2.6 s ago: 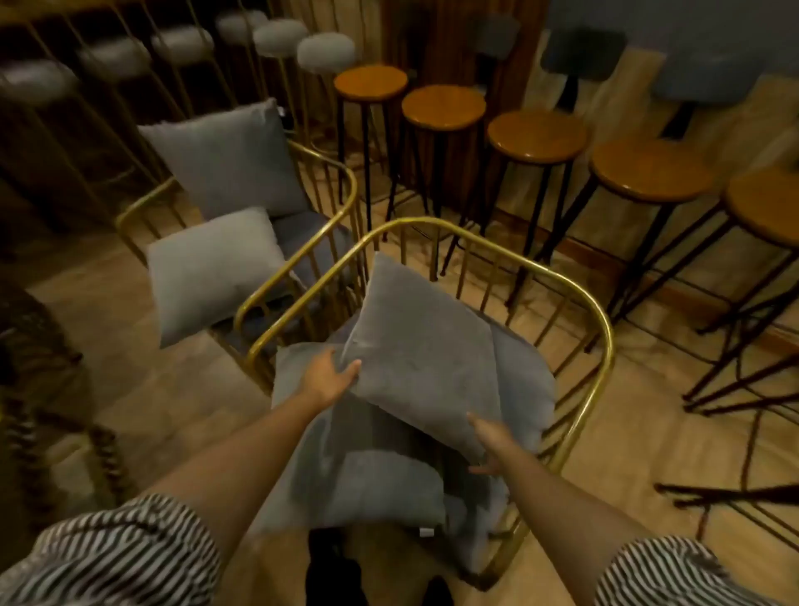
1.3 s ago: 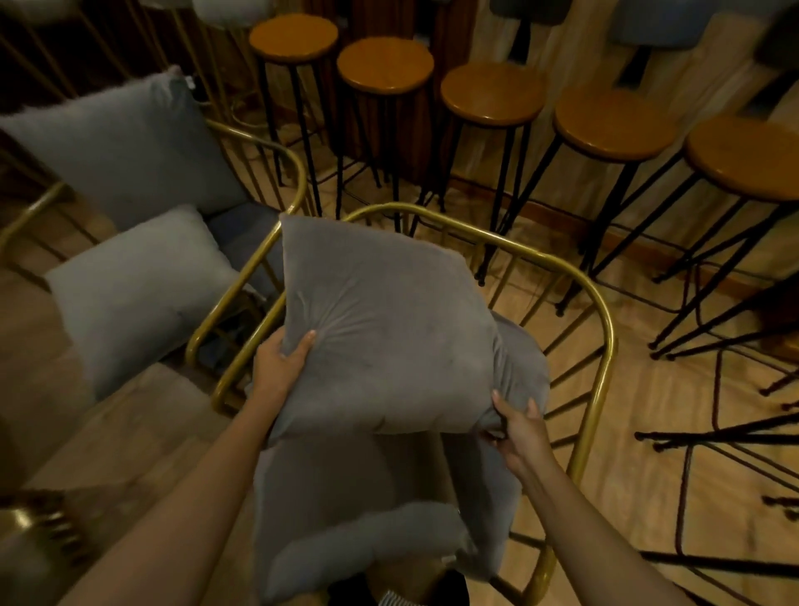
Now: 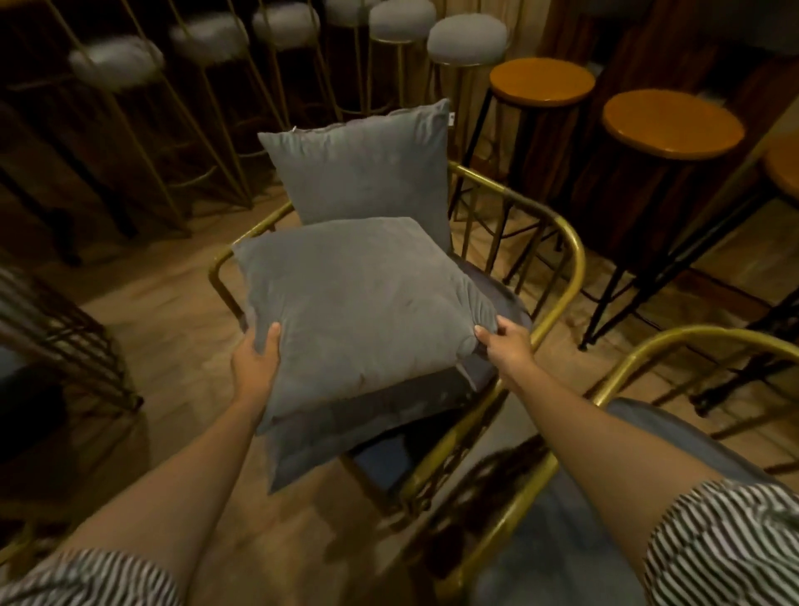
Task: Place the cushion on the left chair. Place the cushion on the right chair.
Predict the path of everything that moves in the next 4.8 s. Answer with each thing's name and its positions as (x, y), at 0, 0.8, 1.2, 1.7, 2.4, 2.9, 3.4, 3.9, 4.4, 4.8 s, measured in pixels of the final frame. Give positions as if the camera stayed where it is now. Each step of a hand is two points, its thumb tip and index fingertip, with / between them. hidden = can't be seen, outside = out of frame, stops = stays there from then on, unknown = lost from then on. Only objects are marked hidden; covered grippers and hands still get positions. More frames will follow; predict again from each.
left hand: (276, 321)/(269, 321) (353, 513)/(320, 478) outside outside/(571, 554) outside outside/(589, 580) outside/(572, 604) outside outside/(581, 534) (355, 422)/(321, 385)
right hand: (475, 326)/(474, 319) (611, 569)/(607, 552) outside outside outside outside outside outside outside (568, 462)/(581, 415)

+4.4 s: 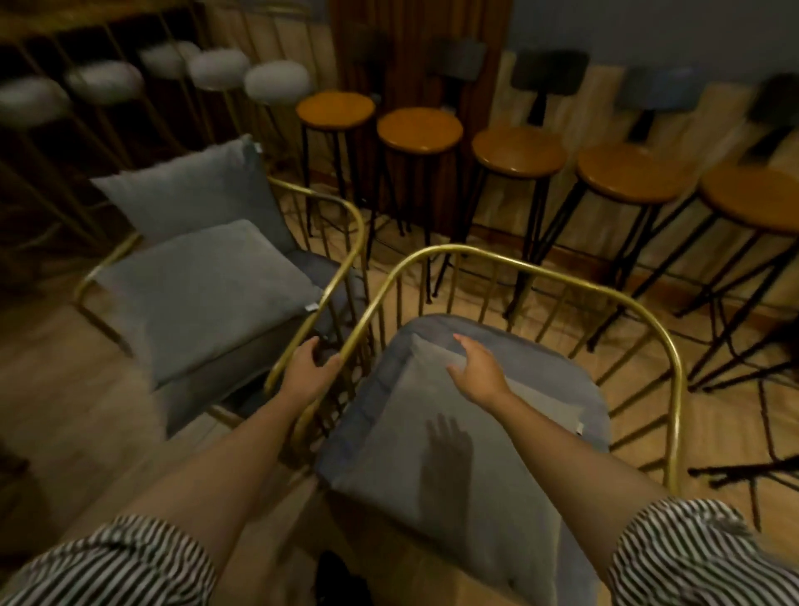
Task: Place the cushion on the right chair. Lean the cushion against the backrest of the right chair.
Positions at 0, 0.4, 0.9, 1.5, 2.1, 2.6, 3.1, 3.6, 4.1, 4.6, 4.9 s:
gray square cushion: (206, 294) (206, 294) (242, 337) (250, 332) (313, 285) (421, 284) (543, 304) (524, 332) (516, 334) (510, 332) (518, 331)
left hand: (339, 359)/(317, 343) (185, 328)/(163, 320) (154, 277)/(125, 292) (145, 263)/(126, 302) (147, 245)/(183, 277) (266, 213)/(275, 219) (419, 191)/(410, 199) (483, 231)/(450, 239) (500, 235)/(472, 237) (490, 259)/(466, 242) (484, 259)/(456, 241)
right hand: (446, 365)/(456, 339) (308, 314)/(323, 295) (260, 264)/(297, 271) (237, 279)/(272, 304) (287, 227)/(306, 224) (447, 230)/(467, 237) (621, 287)/(658, 299) (652, 294)/(672, 302) (617, 283)/(659, 289) (587, 302)/(630, 300) (594, 305)/(636, 299)

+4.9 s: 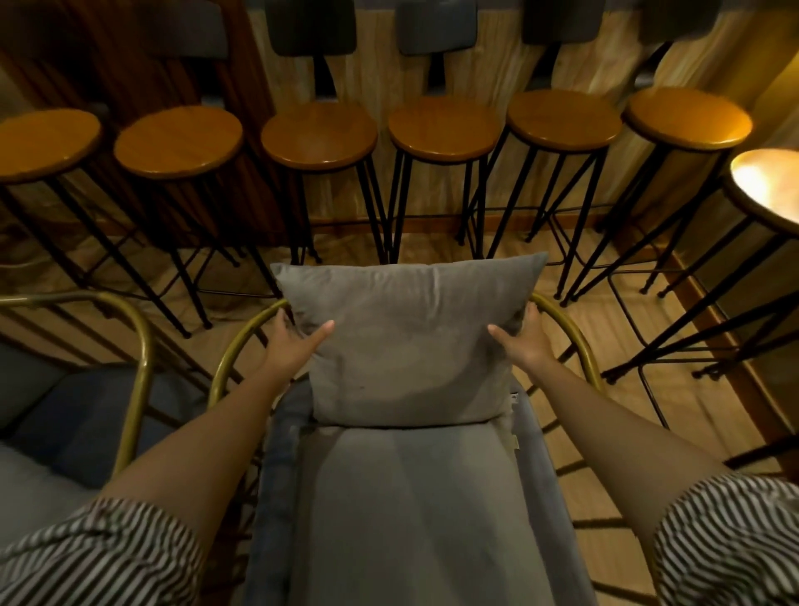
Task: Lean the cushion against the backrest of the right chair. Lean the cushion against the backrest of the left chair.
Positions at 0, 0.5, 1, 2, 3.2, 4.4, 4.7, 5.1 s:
gray square cushion: (409, 340) (411, 300) stops
left hand: (332, 324)/(284, 306) (144, 456)/(147, 415) outside outside outside outside outside (215, 424)/(231, 417)
right hand: (484, 324)/(521, 294) (322, 405)/(365, 351) (13, 571)/(90, 497) outside outside unknown

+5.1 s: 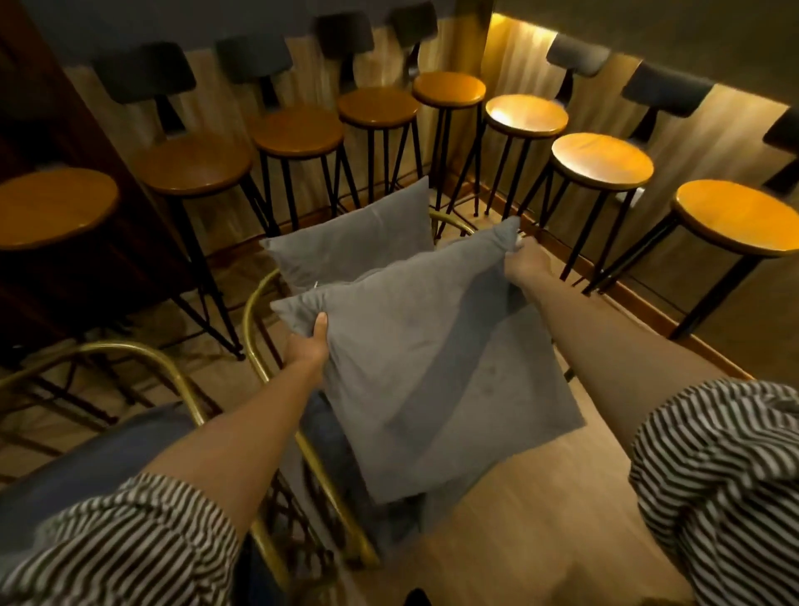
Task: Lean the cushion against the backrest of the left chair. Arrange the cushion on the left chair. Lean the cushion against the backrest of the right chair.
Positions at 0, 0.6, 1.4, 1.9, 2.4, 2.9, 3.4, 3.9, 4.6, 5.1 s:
gray zippered cushion: (431, 362) (416, 378) (434, 356) (434, 356) (434, 356) (434, 356) (434, 356) (434, 356) (434, 356) (422, 377)
light gray square cushion: (180, 591) (180, 591) (180, 591) outside outside outside outside outside stops
left hand: (319, 308)/(308, 326) (373, 354)/(326, 359) outside outside outside outside outside outside/(12, 605) (349, 411)/(329, 406) (377, 365)/(349, 389)
right hand: (507, 253)/(512, 250) (449, 315)/(469, 297) (184, 532)/(194, 524) outside/(195, 594) outside/(209, 555) (93, 595)/(149, 521) (103, 598)/(182, 524) (190, 519)/(202, 518) (478, 366)/(483, 364) (524, 341)/(567, 380)

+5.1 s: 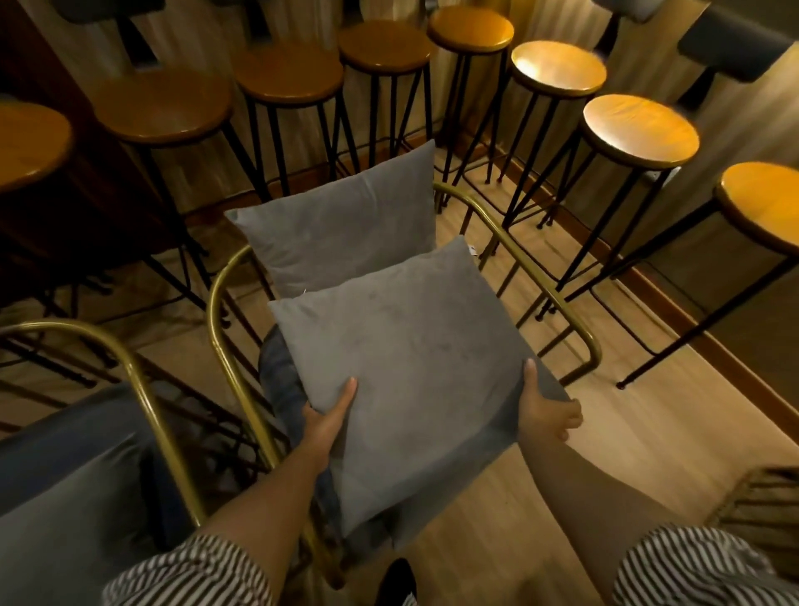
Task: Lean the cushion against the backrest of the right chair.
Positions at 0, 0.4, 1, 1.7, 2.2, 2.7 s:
gray zippered cushion: (412, 369) (417, 362) (397, 320) (286, 256) outside outside
left hand: (354, 375)/(323, 392) (357, 351)/(331, 366) (251, 316)/(276, 346) outside outside outside
right hand: (529, 358)/(573, 402) (522, 352)/(530, 376) (581, 234)/(580, 257) (317, 151)/(360, 88) outside outside

